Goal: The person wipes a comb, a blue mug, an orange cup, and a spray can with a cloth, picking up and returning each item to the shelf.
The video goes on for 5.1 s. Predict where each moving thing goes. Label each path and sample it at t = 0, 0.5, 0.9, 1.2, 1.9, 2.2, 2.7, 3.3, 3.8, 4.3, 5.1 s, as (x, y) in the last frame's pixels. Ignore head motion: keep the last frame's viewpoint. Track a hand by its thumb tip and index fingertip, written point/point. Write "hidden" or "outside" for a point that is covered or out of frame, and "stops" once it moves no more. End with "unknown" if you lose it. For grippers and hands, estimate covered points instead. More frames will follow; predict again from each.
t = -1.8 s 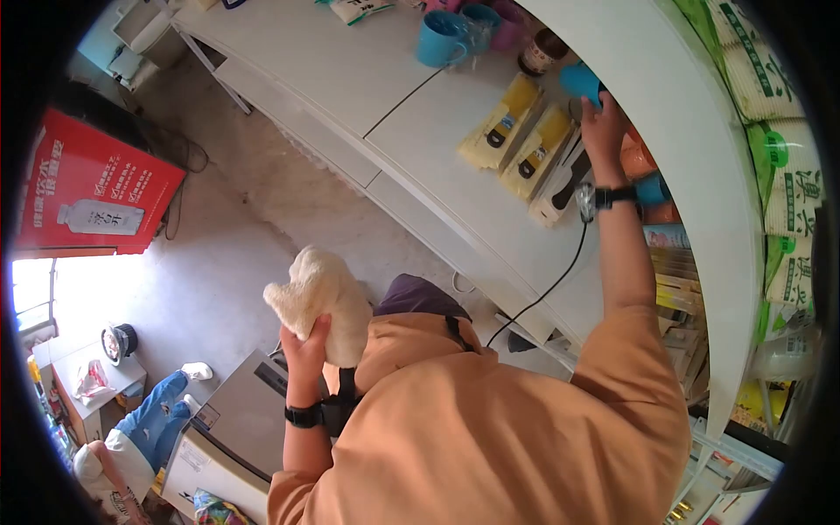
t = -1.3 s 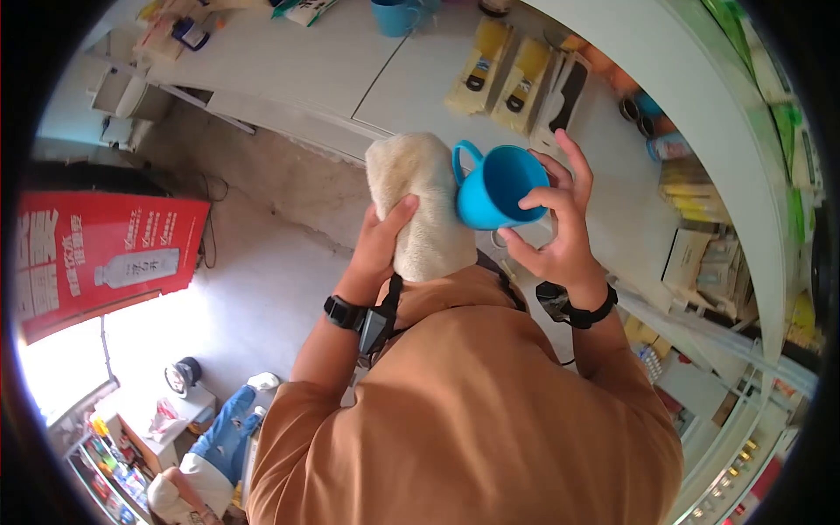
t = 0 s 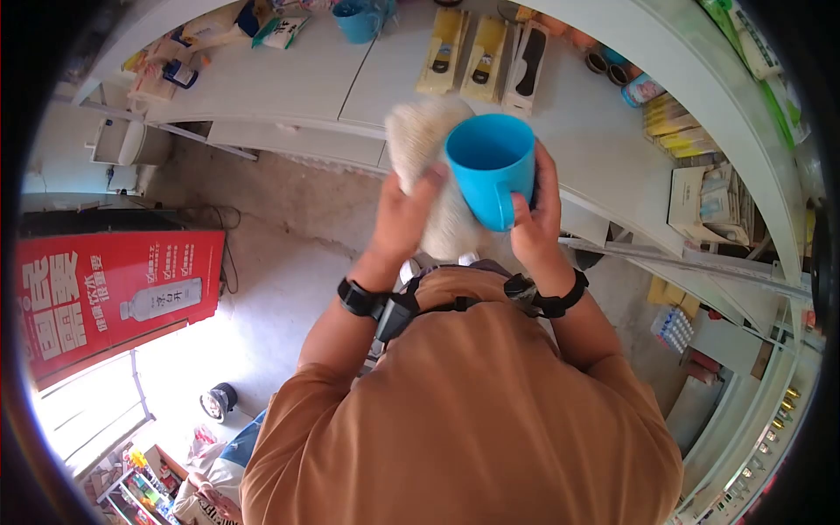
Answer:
cream cloth: (430, 171) (430, 190) (473, 199) (454, 185) (462, 173) (469, 189) (453, 193) (376, 200) (346, 232) (313, 241) (350, 184)
blue plastic mug: (492, 168) (478, 193) (530, 202) (514, 214) (522, 207) (542, 170) (510, 154) (428, 184) (448, 130) outside outside
left hand: (442, 167)/(444, 147) (442, 183)/(450, 167) (476, 194)/(481, 177) (453, 179)/(465, 161) (464, 172)/(473, 159) (466, 168)/(473, 162) (434, 168)/(460, 163) (379, 198)/(379, 184) (341, 227)/(346, 213) (303, 241)/(309, 233) (352, 200)/(348, 175)
right hand: (506, 197)/(527, 136) (463, 260)/(514, 148) (515, 247)/(554, 175) (530, 253)/(556, 172) (491, 251)/(553, 175) (511, 210)/(542, 157) (485, 199)/(529, 140) (433, 176)/(451, 135) (480, 93)/(462, 95) outside outside

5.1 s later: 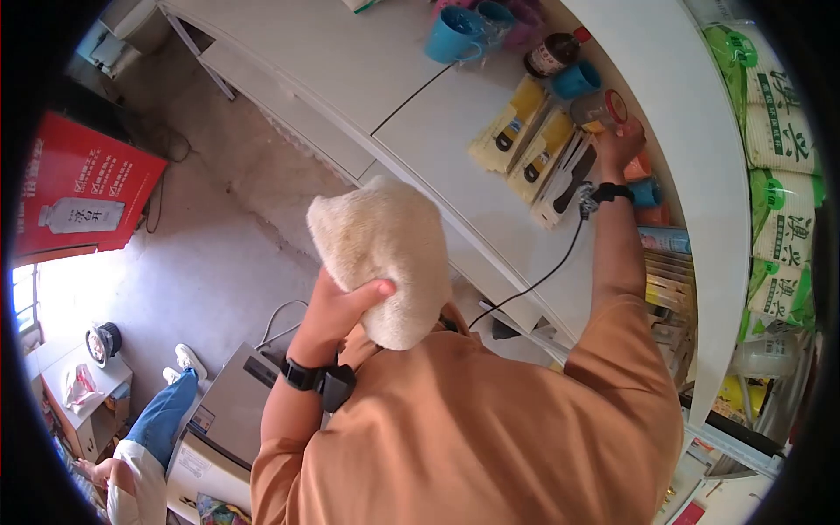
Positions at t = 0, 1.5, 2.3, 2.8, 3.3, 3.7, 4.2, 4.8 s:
cream cloth: (387, 256) (426, 304) (550, 373) (544, 396) (562, 396) (550, 385) (556, 404) (559, 397)
orange mug in plastic wrap: hidden (508, 325) (579, 395) (585, 419) (593, 405) (594, 405) (572, 415) (594, 413)
left hand: (391, 286)/(382, 236) (436, 321)/(448, 287) (559, 378)/(562, 361) (557, 398)/(558, 375) (568, 401)/(569, 382) (566, 390)/(567, 372) (562, 413)/(564, 387) (567, 406)/(567, 378)
right hand: (609, 122)/(623, 115) (449, 341)/(545, 300) (552, 408)/(605, 382) (582, 440)/(636, 390) (581, 424)/(631, 379) (557, 429)/(636, 428) (550, 443)/(606, 408) (559, 454)/(627, 414)

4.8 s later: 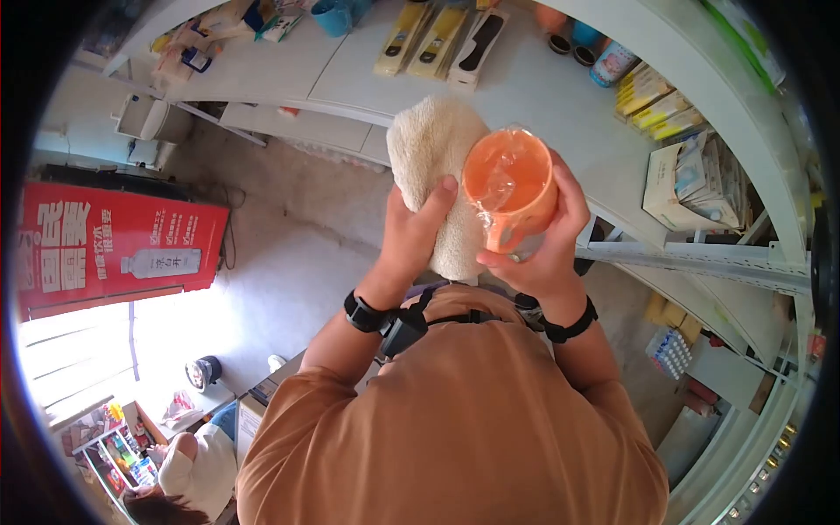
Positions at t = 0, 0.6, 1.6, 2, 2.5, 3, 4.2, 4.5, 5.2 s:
cream cloth: (441, 177) (446, 190) (329, 167) (308, 166) (323, 189) (336, 172) (340, 154) (347, 187) (481, 246)
orange mug in plastic wrap: (509, 184) (507, 148) (434, 153) (509, 17) (518, 1) stops
orange mug in plastic wrap: (551, 17) (551, 17) (551, 17) (551, 17) (551, 17) hidden (388, 139) (394, 199) (544, 246)
left hand: (452, 182)/(451, 158) (461, 191)/(463, 161) (326, 163)/(344, 150) (301, 161)/(314, 151) (313, 188)/(322, 181) (329, 168)/(336, 164) (341, 152)/(355, 143) (347, 187)/(364, 175) (481, 245)/(488, 227)
right hand: (482, 263)/(563, 162) (454, 200)/(529, 140) (467, 135)/(454, 141) (526, 17)/(527, 24) (520, 2)/(526, 8) (544, 1)/(551, 3) (365, 175)/(384, 115) (366, 208)/(423, 137) (524, 254)/(571, 199)

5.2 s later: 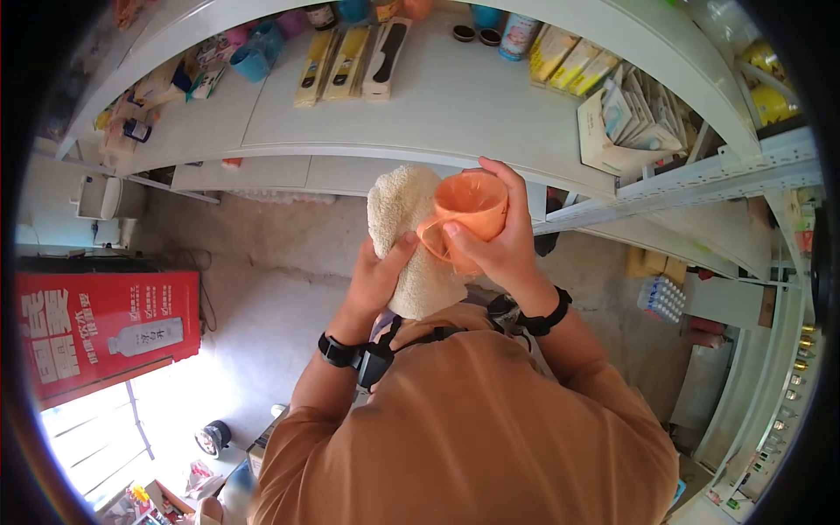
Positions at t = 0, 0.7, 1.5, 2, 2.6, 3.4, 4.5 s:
cream cloth: (412, 236) (460, 224) (477, 264) (481, 242) (464, 250) (449, 266) (319, 252)
orange mug in plastic wrap: (469, 218) (536, 238) (550, 262) (558, 256) (528, 254) (505, 258) (358, 201)
left hand: (410, 235)/(415, 217) (466, 227)/(469, 208) (485, 263)/(489, 242) (486, 243)/(488, 222) (467, 244)/(475, 232) (460, 263)/(467, 246) (297, 231)/(324, 218)
right hand: (448, 230)/(481, 165) (548, 288)/(568, 198) (548, 296)/(572, 205) (597, 249)/(584, 200) (564, 213)/(543, 207) (513, 230)/(509, 210) (412, 203)/(412, 194)

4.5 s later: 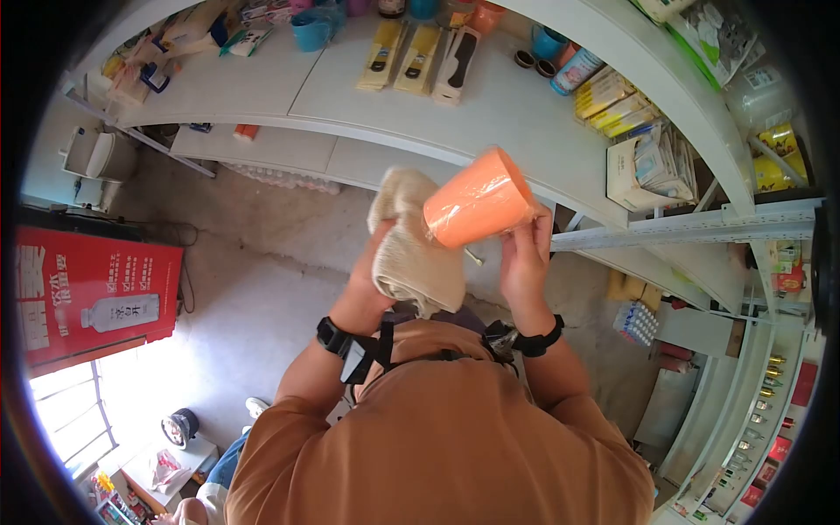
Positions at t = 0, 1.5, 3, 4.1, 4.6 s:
cream cloth: (413, 243) (359, 225) (376, 219) (461, 244) (553, 248)
orange mug in plastic wrap: (479, 201) (514, 25) stops
blue mug in plastic wrap: (549, 42) hidden (542, 42) (517, 272) (598, 271)
left hand: (394, 217)/(421, 210) (336, 221)/(347, 217) (355, 212)/(368, 210) (472, 258)/(473, 239) (559, 260)/(555, 242)
right hand: (531, 214)/(525, 205) (525, 27)/(532, 33) (551, 53)/(560, 49) (495, 292)/(548, 245) (578, 296)/(640, 246)

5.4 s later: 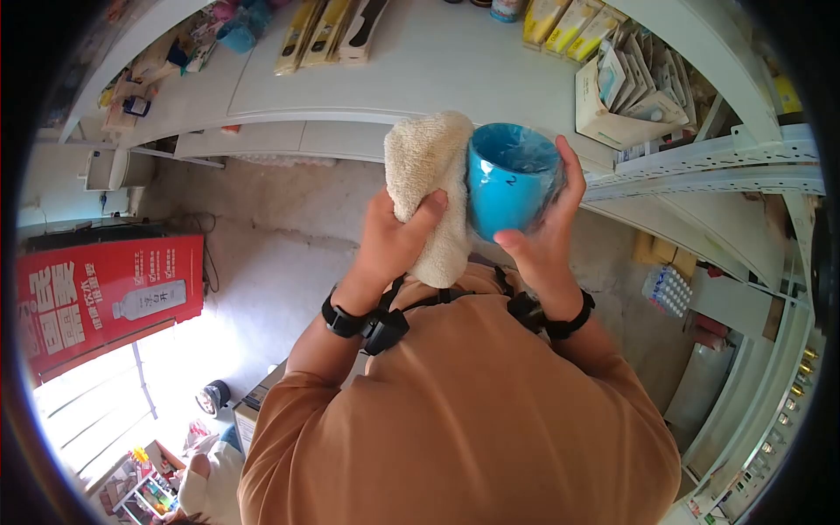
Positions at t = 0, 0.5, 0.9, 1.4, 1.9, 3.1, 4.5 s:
cream cloth: (429, 190) (379, 194) (347, 173) (357, 193) (371, 194) (299, 194) (272, 199)
blue mug in plastic wrap: (509, 180) (401, 167) (367, 194) (383, 188) (383, 183) (249, 185) outside
left hand: (439, 196)/(441, 180) (389, 192)/(394, 180) (348, 174)/(360, 160) (365, 204)/(369, 187) (359, 184)/(376, 172) (293, 190)/(306, 176) (260, 198)/(270, 193)
right hand: (493, 226)/(567, 141) (425, 200)/(491, 112) (410, 210)/(440, 126) (395, 218)/(475, 130) (440, 221)/(511, 126) (317, 218)/(355, 135) outside

